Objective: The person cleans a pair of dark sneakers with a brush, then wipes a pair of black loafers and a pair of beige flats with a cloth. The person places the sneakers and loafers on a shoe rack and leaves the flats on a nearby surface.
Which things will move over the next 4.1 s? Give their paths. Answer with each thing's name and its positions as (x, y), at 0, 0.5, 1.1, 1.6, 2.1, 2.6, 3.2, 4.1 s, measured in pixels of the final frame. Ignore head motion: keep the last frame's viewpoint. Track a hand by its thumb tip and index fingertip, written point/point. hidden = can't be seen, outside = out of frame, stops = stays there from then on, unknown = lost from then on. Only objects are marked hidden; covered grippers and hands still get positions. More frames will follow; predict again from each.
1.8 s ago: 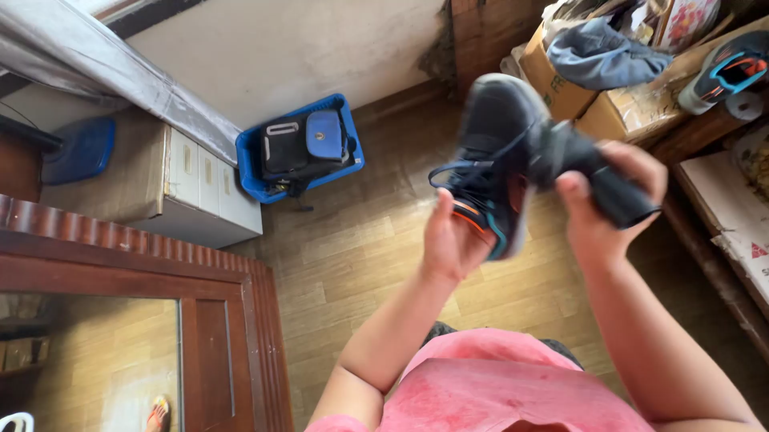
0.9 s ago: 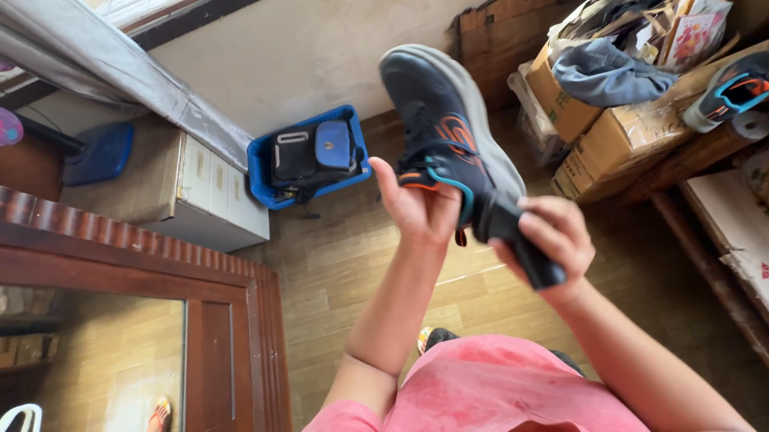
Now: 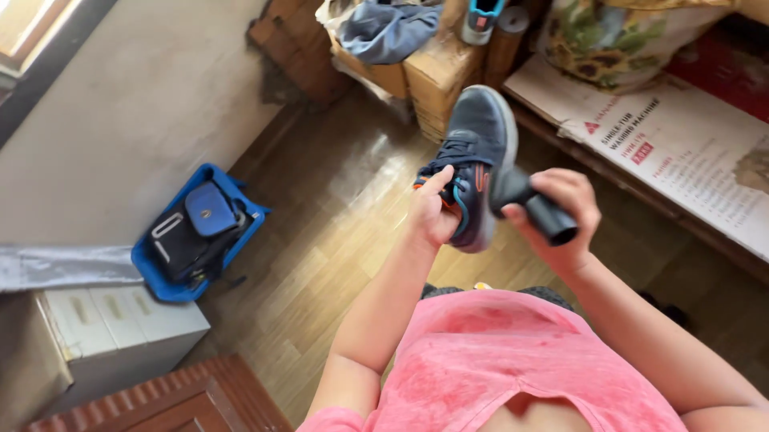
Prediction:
dark navy sneaker: (472, 166) (660, 153) (739, 126) (695, 153) (694, 116) stops
dark navy sneaker: (483, 17) (483, 17) (483, 17) (483, 17) (499, 22) (497, 10) (676, 84) (537, 206)
black brush attachment: (533, 206) (671, 225) (614, 224) (623, 235) (612, 187) (656, 181) outside (640, 210)
left hand: (446, 170)/(445, 170) (608, 151)/(609, 154) (689, 159)/(671, 176) (610, 166)/(601, 167) (490, 66)/(487, 64) (484, 38)/(489, 32) (629, 126)/(637, 103) (540, 245)/(543, 243)
right hand: (506, 205)/(532, 183) (648, 223)/(668, 200) (603, 219)/(628, 222) (623, 220)/(642, 212) (599, 175)/(614, 182) (658, 175)/(659, 173) outside (623, 203)/(655, 188)

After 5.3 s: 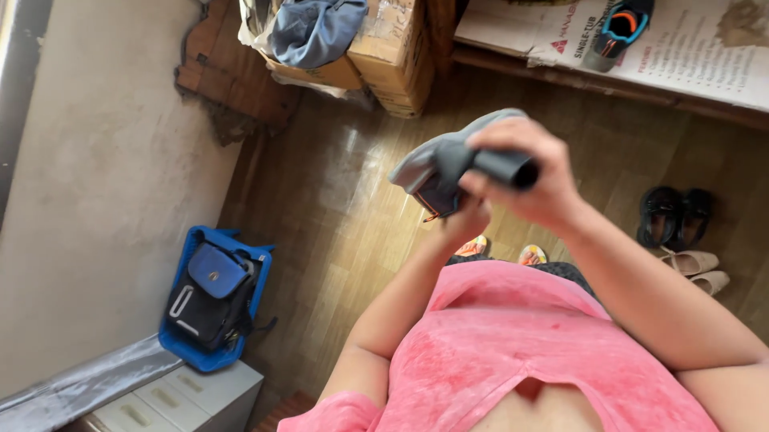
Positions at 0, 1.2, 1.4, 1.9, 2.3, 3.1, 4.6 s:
dark navy sneaker: (435, 170) (432, 150) (435, 147) (425, 143) (441, 131) (460, 133) (424, 137)
black brush attachment: (483, 163) (483, 137) (525, 88) (519, 89) (547, 58) (504, 77) (492, 136)
left hand: (466, 198)/(462, 198) (459, 187)/(466, 183) (449, 187)/(454, 179) (467, 194)/(468, 188) (445, 169)/(453, 158) (419, 145)/(481, 133) (408, 148)/(428, 133)
right hand: (479, 168)/(490, 131) (472, 132)/(484, 105) (508, 99)/(521, 71) (496, 105)/(517, 68) (518, 70)/(550, 35) (486, 107)/(493, 76) (480, 147)/(489, 112)

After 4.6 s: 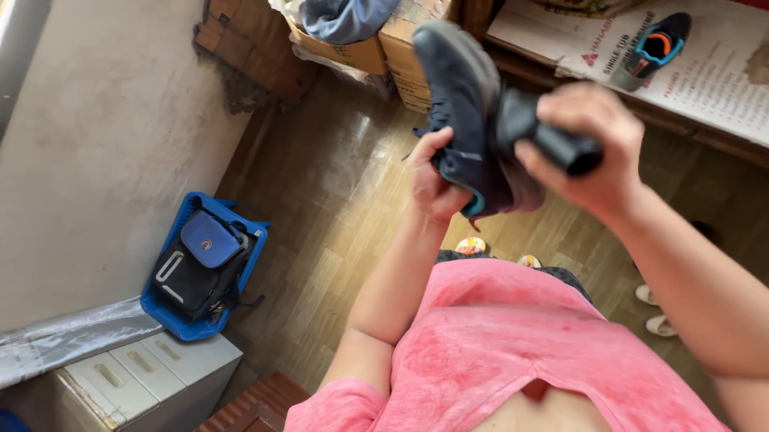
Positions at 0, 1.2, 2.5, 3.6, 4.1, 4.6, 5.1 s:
dark navy sneaker: (469, 122) (456, 100) (475, 119) (474, 112) (511, 118) (519, 125) (501, 104)
black brush attachment: (543, 132) (592, 123) (619, 96) (620, 110) (594, 165) (605, 140) (589, 114)
left hand: (445, 132)/(469, 120) (418, 101)/(448, 86) (471, 122)/(500, 120) (484, 123)/(512, 127) (457, 121)/(489, 113) (490, 119)/(513, 112) (499, 123)/(500, 104)
right hand: (526, 142)/(547, 105) (561, 126)/(606, 114) (580, 110)/(616, 88) (591, 119)/(634, 95) (581, 162)/(613, 155) (583, 130)/(616, 124) (559, 115)/(602, 99)

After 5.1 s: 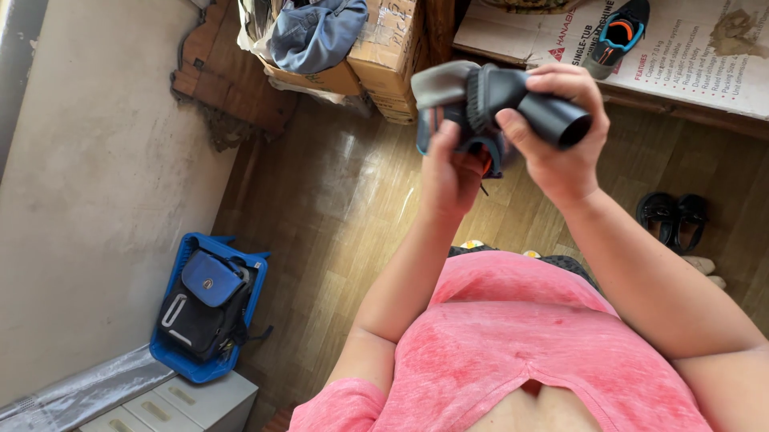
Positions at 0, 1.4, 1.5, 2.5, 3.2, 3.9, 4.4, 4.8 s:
dark navy sneaker: (449, 108) (477, 100) (480, 100) (480, 120) (484, 93) (518, 93) (471, 84) (465, 83)
black brush attachment: (526, 106) (591, 114) (595, 111) (600, 55) (617, 67) (606, 75) (527, 184) (544, 143)
left hand: (451, 126)/(449, 108) (418, 125)/(439, 112) (461, 132)/(467, 118) (455, 165)/(521, 131) (394, 137)/(485, 109) (396, 110)/(502, 97) (381, 120)/(434, 95) (391, 117)/(433, 114)
right hand: (500, 111)/(534, 90) (620, 95)/(605, 81) (621, 90)/(612, 76) (554, 83)/(583, 51) (588, 74)/(633, 45) (576, 81)/(603, 63) (510, 186)/(526, 166) (525, 150)/(547, 121)

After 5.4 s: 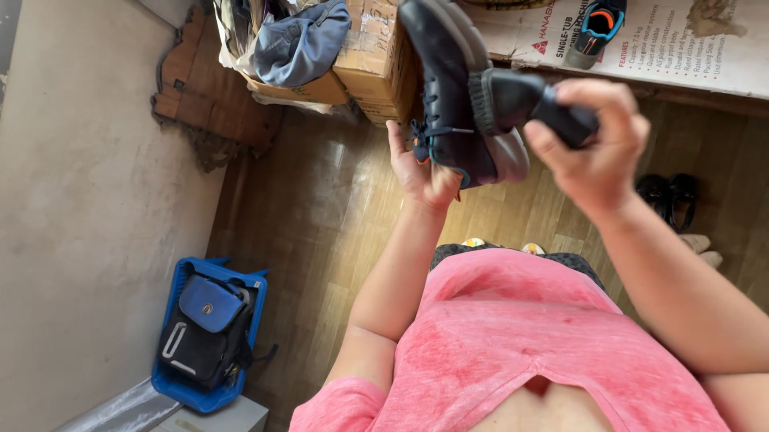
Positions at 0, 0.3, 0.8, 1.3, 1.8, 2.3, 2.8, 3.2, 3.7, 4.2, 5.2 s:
dark navy sneaker: (454, 96) (409, 84) (462, 84) (481, 122) (479, 124) (478, 121) (512, 136) (520, 146) (557, 100) (566, 59) (537, 77)
black brush attachment: (531, 106) (528, 184) (508, 154) (734, 37) (529, 137) (552, 128) (632, 116) (612, 142) (672, 113) (749, 6) (579, 60)
left hand: (386, 119)/(426, 99) (354, 121)/(387, 95) (412, 125)/(435, 117) (521, 177)/(495, 165) (532, 176)/(501, 171) (498, 151)/(503, 155) (451, 125)/(509, 132) (474, 114)/(518, 131) (524, 105)/(532, 100) (573, 66)/(565, 58) (545, 97)/(535, 98)
right hand: (537, 127)/(566, 99) (528, 189)/(538, 172) (522, 140)/(533, 149) (748, 89)/(755, 71) (557, 143)/(561, 118) (568, 144)/(582, 131) (613, 136)/(628, 120) (609, 165)/(617, 147) (641, 155)/(663, 131) (647, 116)/(670, 102) (546, 137)/(555, 132)

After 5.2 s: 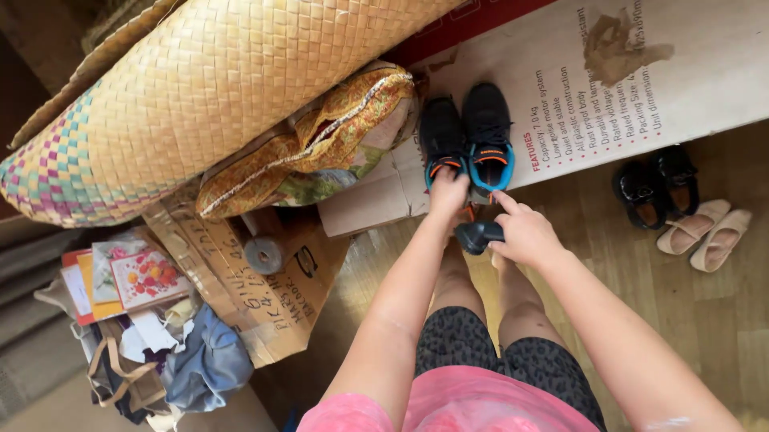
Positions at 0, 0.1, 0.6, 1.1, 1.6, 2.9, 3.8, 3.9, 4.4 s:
dark navy sneaker: (488, 142) (488, 142) (488, 142) (488, 142) (585, 137) outside outside outside outside
dark navy sneaker: (443, 146) (441, 149) (428, 150) (423, 156) (505, 129) outside outside outside outside
black brush attachment: (481, 234) (473, 228) (470, 222) (543, 101) hidden hidden hidden hidden hidden
left hand: (466, 175)/(455, 164) (458, 199)/(458, 177) (468, 209)/(470, 177) (453, 212)/(454, 188) (526, 202)/(533, 152) outside outside outside outside
right hand: (495, 248)/(501, 225) (484, 240)/(491, 219) (480, 237)/(484, 216) (503, 171)/(523, 131) (527, 199)/(553, 178) outside outside outside outside

